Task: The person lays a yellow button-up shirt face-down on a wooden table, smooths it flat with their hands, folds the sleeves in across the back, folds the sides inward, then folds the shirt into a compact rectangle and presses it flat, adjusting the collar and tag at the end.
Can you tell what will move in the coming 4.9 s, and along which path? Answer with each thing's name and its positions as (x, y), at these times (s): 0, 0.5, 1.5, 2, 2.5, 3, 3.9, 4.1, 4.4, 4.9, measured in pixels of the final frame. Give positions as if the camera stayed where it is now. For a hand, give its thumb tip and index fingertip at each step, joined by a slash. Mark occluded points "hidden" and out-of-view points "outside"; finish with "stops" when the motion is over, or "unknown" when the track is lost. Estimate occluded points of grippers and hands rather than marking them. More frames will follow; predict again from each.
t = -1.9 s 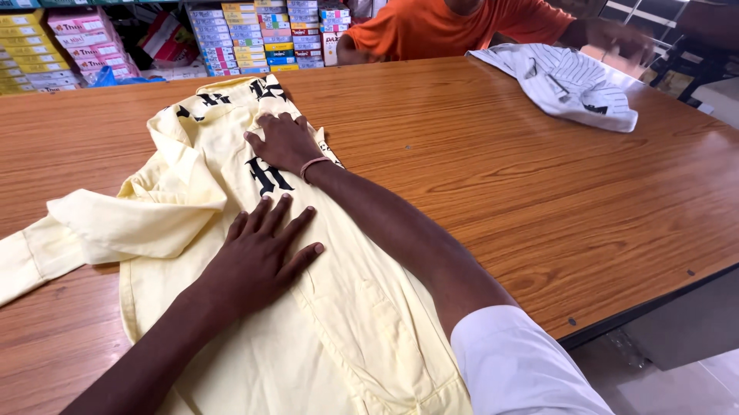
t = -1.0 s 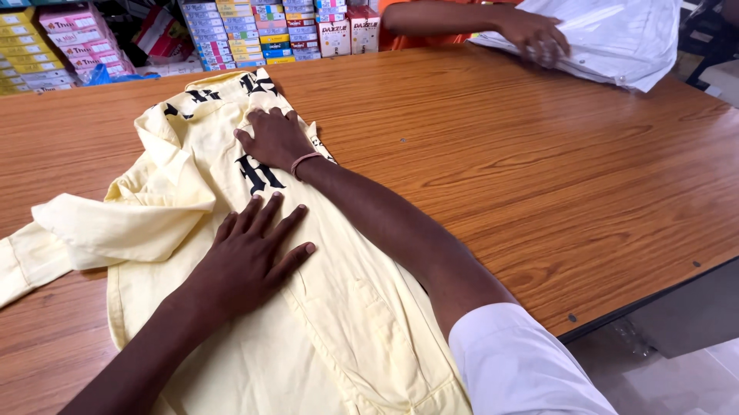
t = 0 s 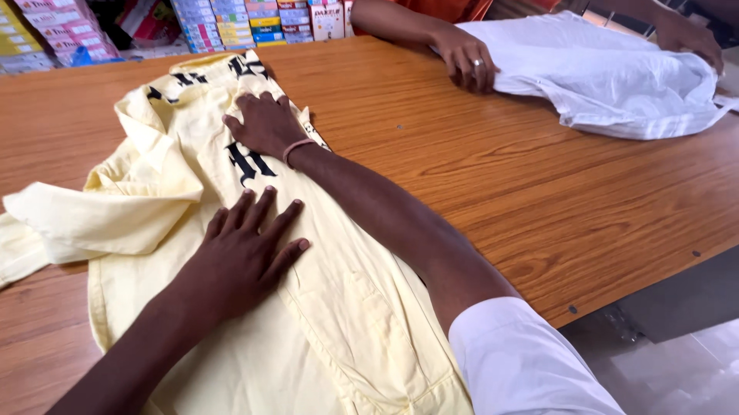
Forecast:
yellow button-up shirt: (256, 236) (260, 235) (233, 242) (256, 243) (251, 239) (254, 246) (294, 228) (298, 228) (285, 250) (297, 242)
left hand: (301, 248)/(293, 203) (312, 256)/(307, 207) (389, 362)/(388, 274) (258, 253)/(254, 208) outside (185, 188)/(162, 112) (235, 374)/(222, 390) (227, 352)/(227, 370) (240, 311)/(225, 348) (257, 314)/(281, 274)
right hand: (226, 120)/(241, 106) (224, 119)/(239, 97) (219, 114)/(236, 90) (227, 112)/(243, 88) (233, 106)/(257, 89) (190, 154)/(167, 117) (305, 65)/(297, 68) (325, 84)/(314, 79) (332, 18)/(333, 18) (273, 185)/(274, 169)

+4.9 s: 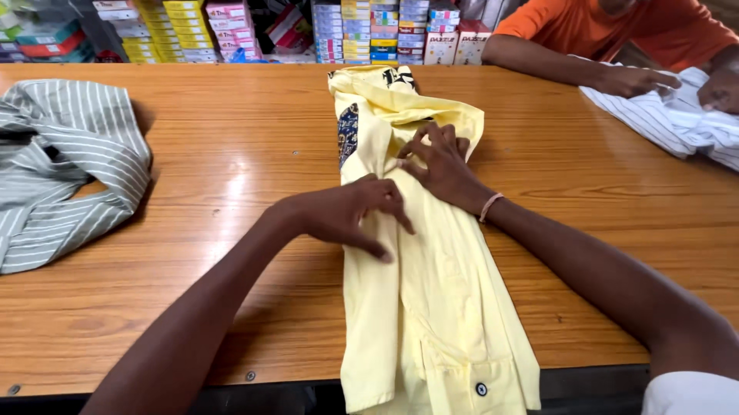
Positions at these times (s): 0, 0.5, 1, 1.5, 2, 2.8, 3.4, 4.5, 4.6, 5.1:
yellow button-up shirt: (416, 219) (424, 224) (421, 215) (415, 212) (411, 202) (409, 194) (402, 191) (423, 215) stops
left hand: (388, 259)/(407, 236) (416, 249)/(420, 231) (421, 305)/(438, 277) (427, 298)/(436, 279) (442, 297)/(448, 278) (435, 310)/(444, 286) (433, 317)/(444, 293) (457, 333)/(458, 312) stops
right hand: (399, 173)/(401, 161) (405, 174)/(401, 162) (400, 174)/(397, 158) (482, 138)/(478, 128) (407, 99)/(406, 95) (349, 74)/(347, 57) (366, 64)/(370, 32) (460, 165)/(465, 151) (481, 132)/(488, 115) (502, 101)/(498, 74)

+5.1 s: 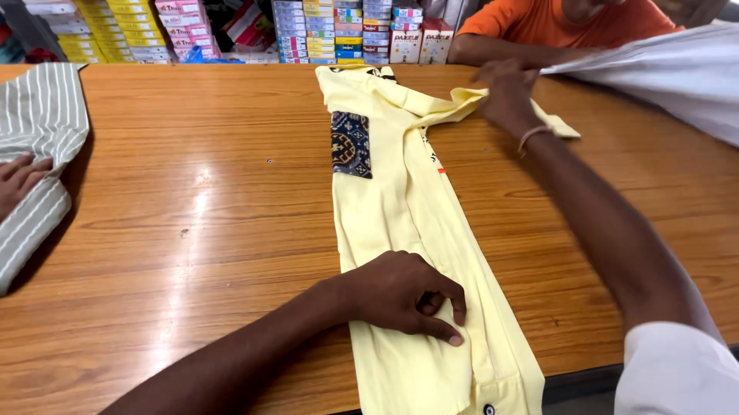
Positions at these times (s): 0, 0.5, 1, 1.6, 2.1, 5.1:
yellow button-up shirt: (406, 225) (397, 216) (404, 218) (403, 229) (395, 203) (396, 231)
left hand: (457, 346)/(453, 323) (452, 344)/(449, 322) (459, 296)/(442, 293) (359, 199)/(347, 181) (339, 87)/(315, 85) unknown
right hand: (478, 105)/(473, 79) (306, 141)/(318, 118) (372, 210)/(360, 168) (404, 252)/(392, 232) (409, 278)/(394, 255) (395, 365)/(343, 326)

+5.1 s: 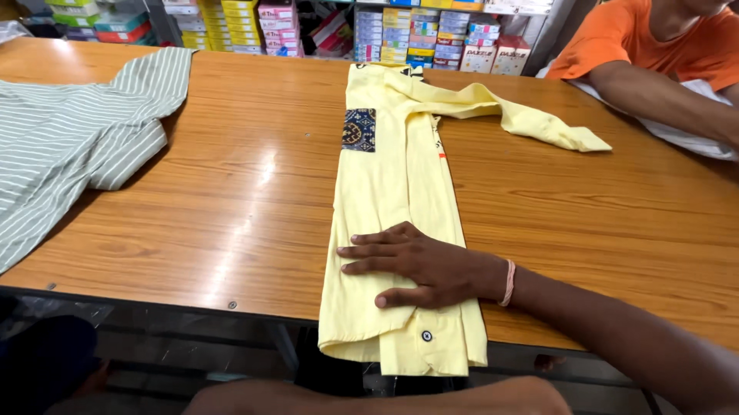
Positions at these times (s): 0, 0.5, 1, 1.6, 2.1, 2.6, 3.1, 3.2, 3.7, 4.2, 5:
yellow button-up shirt: (398, 202) (405, 203) (411, 192) (409, 196) (397, 190) (395, 190) (392, 187) (393, 187) (398, 193) (402, 200) (405, 202)
right hand: (377, 304)/(345, 269) (381, 308)/(348, 274) (383, 306)/(350, 266) (399, 283)/(375, 236) (397, 336)/(343, 299) (381, 337)/(337, 315) (385, 299)/(354, 265) (380, 301)/(354, 247) (389, 317)/(353, 267) (385, 304)/(355, 266) (390, 267)/(381, 225)

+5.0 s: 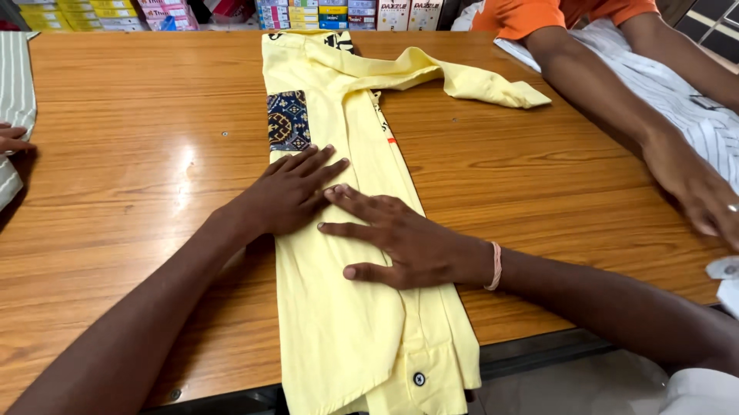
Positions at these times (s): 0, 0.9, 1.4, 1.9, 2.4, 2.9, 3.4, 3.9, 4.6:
left hand: (332, 196)/(343, 159) (332, 195)/(342, 162) (333, 196)/(342, 162) (333, 196)/(341, 161) (335, 197)/(342, 162) (336, 197)/(343, 164) (329, 173)/(322, 134) (332, 177)/(324, 138) (336, 187)/(326, 140)
right hand: (347, 277)/(326, 226) (347, 293)/(320, 235) (348, 290)/(320, 235) (347, 291)/(319, 236) (348, 292)/(321, 237) (349, 294)/(321, 238) (350, 291)/(323, 232) (348, 286)/(338, 195) (346, 286)/(346, 194)

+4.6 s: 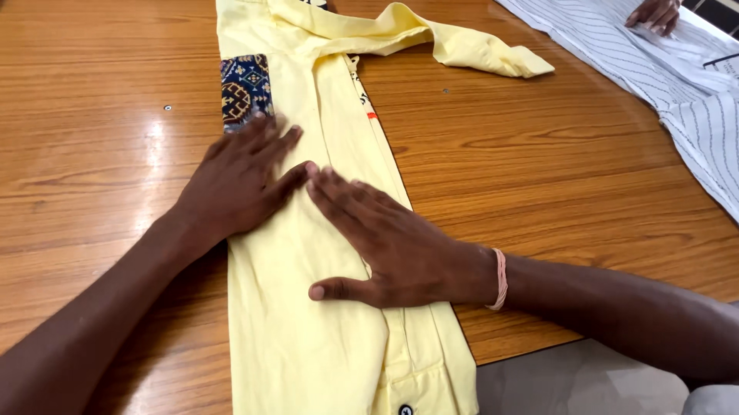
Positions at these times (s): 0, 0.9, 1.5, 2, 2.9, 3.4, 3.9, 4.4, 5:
left hand: (307, 170)/(295, 110) (315, 166)/(293, 118) (316, 172)/(293, 123) (308, 184)/(296, 134) (311, 182)/(297, 133) (313, 182)/(296, 132) (314, 182)/(296, 131) (316, 181)/(299, 130) (336, 196)/(325, 140)
right hand: (315, 297)/(317, 181) (318, 301)/(316, 180) (346, 408)/(267, 299) (343, 404)/(271, 301) outside/(276, 309) outside/(278, 310) outside/(277, 309) outside/(277, 310) (364, 393)/(283, 279)

